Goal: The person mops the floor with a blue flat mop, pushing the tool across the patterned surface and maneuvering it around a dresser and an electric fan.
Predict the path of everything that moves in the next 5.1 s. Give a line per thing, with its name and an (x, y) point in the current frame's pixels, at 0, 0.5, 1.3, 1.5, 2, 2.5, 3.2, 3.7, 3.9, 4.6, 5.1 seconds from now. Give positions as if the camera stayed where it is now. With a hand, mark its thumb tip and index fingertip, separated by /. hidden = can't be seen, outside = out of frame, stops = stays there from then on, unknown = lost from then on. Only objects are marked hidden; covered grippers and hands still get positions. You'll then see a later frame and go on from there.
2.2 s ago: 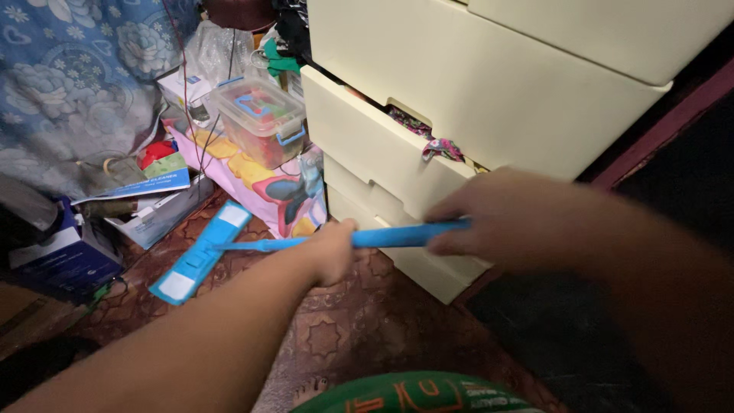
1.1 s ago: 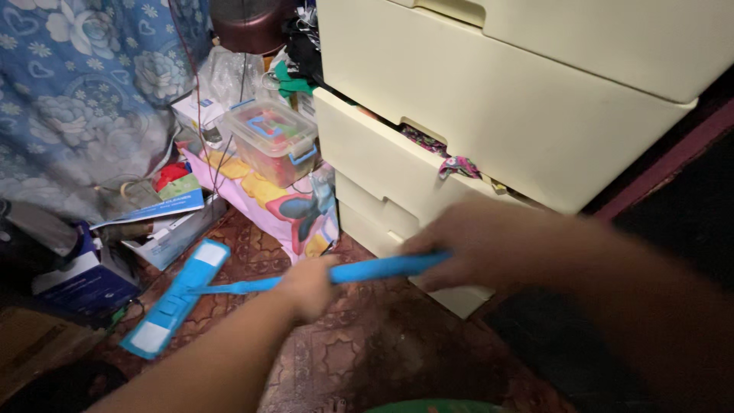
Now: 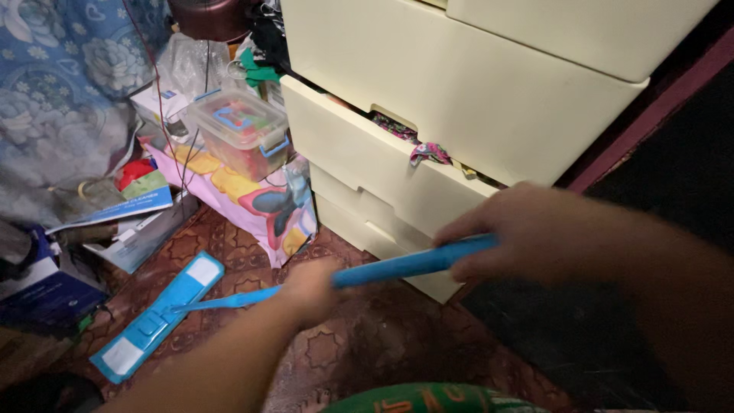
blue flat mop: (255, 297) (304, 306) (254, 312) (181, 368) (283, 291) (471, 228) (340, 245) (246, 247) (242, 253) (239, 281) (209, 294)
left hand: (352, 296)/(339, 284) (429, 315)/(421, 305) (415, 266)/(393, 270) (339, 305)/(325, 302) (356, 271)/(353, 267) (459, 249)/(439, 247) (334, 268)/(327, 255) (307, 279)/(300, 262) (305, 282)/(303, 259) (321, 290)/(301, 271) (301, 307)/(294, 281)
right hand: (446, 287)/(438, 250) (693, 285)/(640, 248) (632, 193)/(591, 165) (516, 194)/(488, 174) (559, 195)/(535, 175) (732, 185)/(708, 155) (487, 223)/(497, 206) (369, 288)/(362, 274) (370, 299)/(356, 279) (398, 310)/(378, 277) (373, 334)/(349, 300)

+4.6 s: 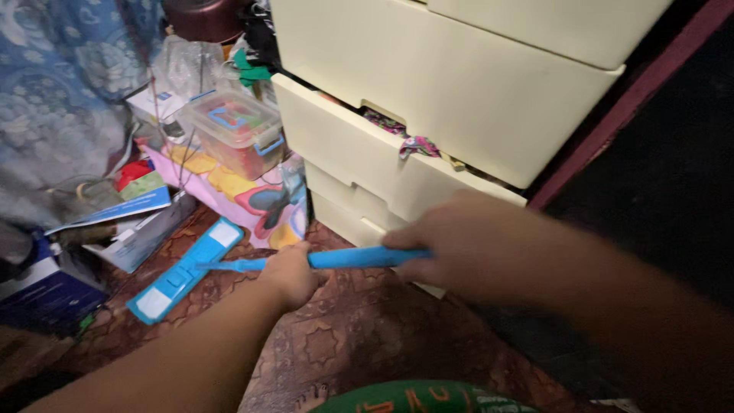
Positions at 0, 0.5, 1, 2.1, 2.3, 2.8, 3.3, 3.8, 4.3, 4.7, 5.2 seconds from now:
blue flat mop: (250, 265) (222, 277) (246, 280) (245, 290) (217, 292) (183, 287) (293, 271) (246, 275) (267, 267) (307, 279) (261, 286)
left hand: (326, 277)/(306, 260) (307, 293)/(300, 269) (340, 280)/(338, 276) (352, 291)/(337, 294) (316, 292)/(309, 285) (275, 307)/(251, 267) (399, 271)/(365, 265) (334, 280)/(310, 264) (340, 296)/(325, 253) (390, 287)/(385, 273) (253, 315)/(249, 297)
right hand: (403, 279)/(383, 253) (380, 303)/(356, 275) (415, 279)/(404, 258) (440, 301)/(426, 272) (381, 299)/(375, 280) (319, 325)/(286, 292) (527, 278)/(489, 233) (373, 294)/(373, 262) (428, 302)/(398, 272) (600, 253)/(566, 221) (371, 293)/(362, 281)

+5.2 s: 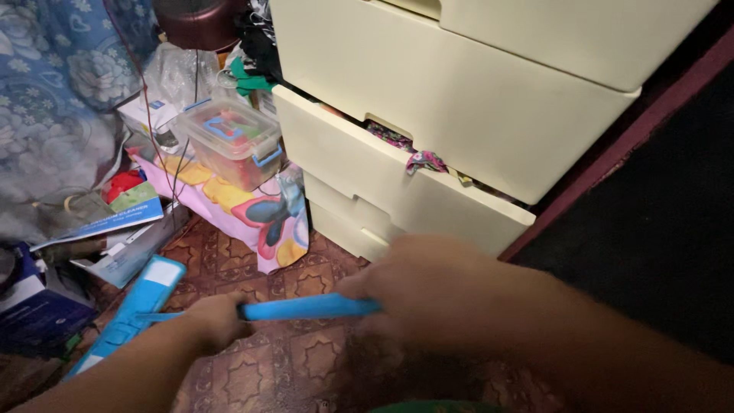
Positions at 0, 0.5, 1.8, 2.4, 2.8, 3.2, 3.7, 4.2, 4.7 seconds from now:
blue flat mop: (255, 311) (250, 321) (318, 359) outside outside outside outside (426, 396) (245, 410)
left hand: (248, 334)/(244, 314) (339, 320)/(320, 310) (450, 325)/(438, 326) (348, 386)/(337, 384) (486, 407)/(471, 397) outside outside (489, 382)/(477, 372) (359, 356)/(341, 348)
right hand: (373, 333)/(362, 317) (497, 303)/(470, 277) (723, 206)/(720, 209) (587, 327)/(615, 317) outside outside outside outside (600, 291)/(603, 279)

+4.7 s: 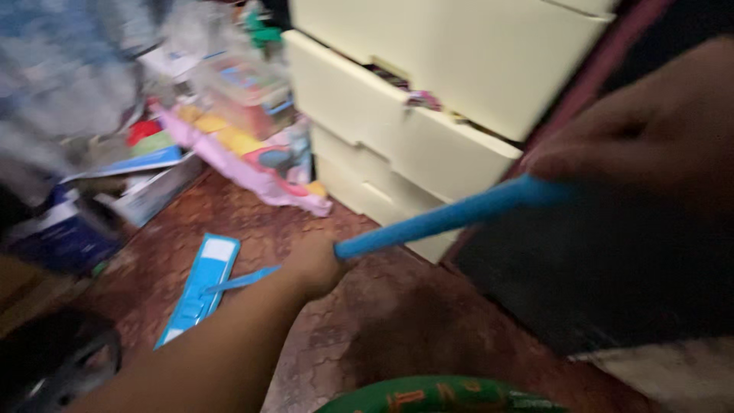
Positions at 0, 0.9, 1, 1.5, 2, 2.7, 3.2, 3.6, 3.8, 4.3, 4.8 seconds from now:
blue flat mop: (259, 275) (118, 202) (107, 200) (28, 264) outside outside outside outside outside outside outside
left hand: (354, 264)/(339, 259) (158, 228)/(151, 244) (151, 230)/(141, 248) (85, 312)/(71, 329) outside outside outside outside outside (180, 403)/outside (68, 330)/(62, 354)
right hand: (546, 170)/(553, 170) (123, 4)/outside (99, 5)/(125, 6) (28, 106)/(18, 130) (12, 381)/outside outside outside (95, 412)/outside (80, 370)/(73, 412) outside outside

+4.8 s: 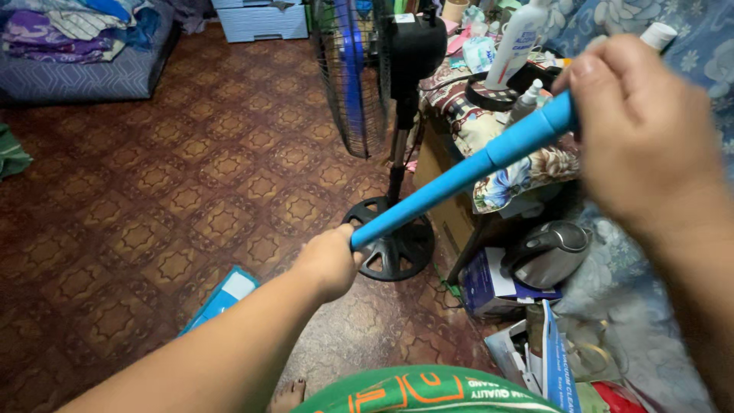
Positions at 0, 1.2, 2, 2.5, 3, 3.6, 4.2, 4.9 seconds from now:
blue flat mop: (367, 233) (121, 275) (338, 215) (451, 195) (244, 220) (150, 257) (111, 231) (31, 335)
left hand: (363, 255)/(355, 244) (140, 304)/(136, 289) (335, 230)/(333, 218) (439, 214)/(434, 201) (259, 239)/(251, 229) (172, 284)/(165, 275) (148, 242)/(138, 252) (112, 283)/(98, 283)
right hand: (584, 64)/(570, 85) (156, 195)/(176, 193) (404, 236)/(421, 232) (567, 187)/(580, 207) (300, 181)/(323, 194) (192, 183)/(217, 187) (119, 64)/(141, 75) (86, 149)/(117, 154)

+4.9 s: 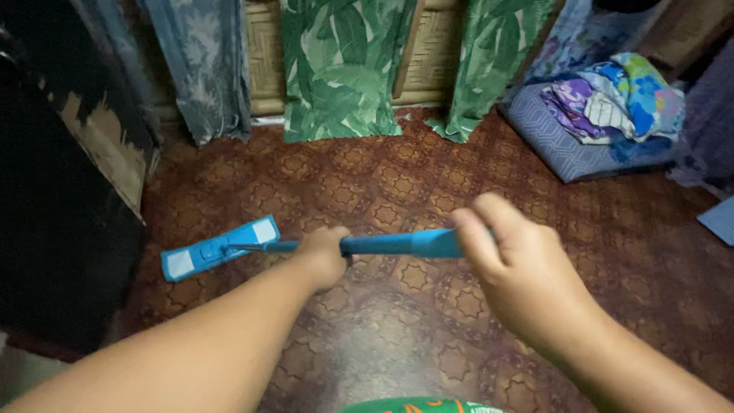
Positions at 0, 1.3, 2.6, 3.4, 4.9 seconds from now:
blue flat mop: (287, 245) (199, 261) (206, 298) (193, 275) (204, 302)
left hand: (349, 259)/(348, 249) (269, 266)/(284, 271) (272, 312)/(277, 266) (255, 327)/(224, 275) (280, 330)/(283, 307)
right hand: (458, 219)/(468, 240) (259, 267)/(261, 283) (283, 313)/(301, 281) (288, 284)/(281, 274) (301, 357)/(271, 325)

